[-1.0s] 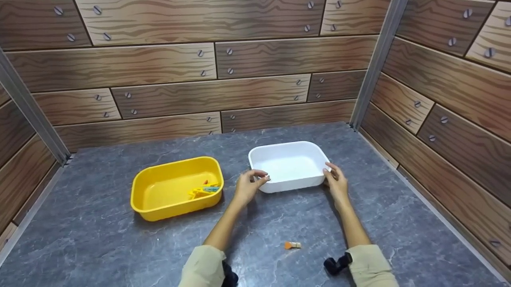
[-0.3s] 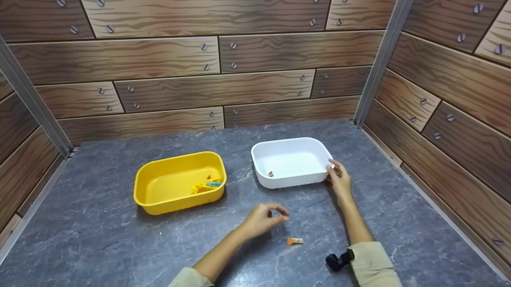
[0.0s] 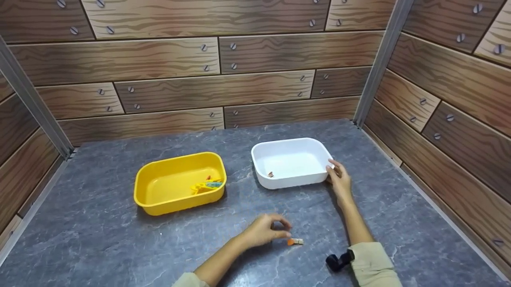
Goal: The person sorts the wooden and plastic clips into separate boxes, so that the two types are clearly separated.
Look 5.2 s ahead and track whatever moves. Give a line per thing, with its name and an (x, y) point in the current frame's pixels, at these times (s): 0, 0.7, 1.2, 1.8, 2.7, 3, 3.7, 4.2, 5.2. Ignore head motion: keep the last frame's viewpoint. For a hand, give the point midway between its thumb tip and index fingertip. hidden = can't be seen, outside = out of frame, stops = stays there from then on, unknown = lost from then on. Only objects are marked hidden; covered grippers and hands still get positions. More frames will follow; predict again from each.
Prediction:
wooden clip with orange decoration: (295, 241) (294, 241) (293, 241) (293, 239) (287, 216) (285, 206) (280, 184) (274, 169) (273, 170)
left hand: (297, 232) (299, 241) (298, 241) (298, 239) (292, 217) (289, 207) (284, 187) (280, 172) (278, 173)

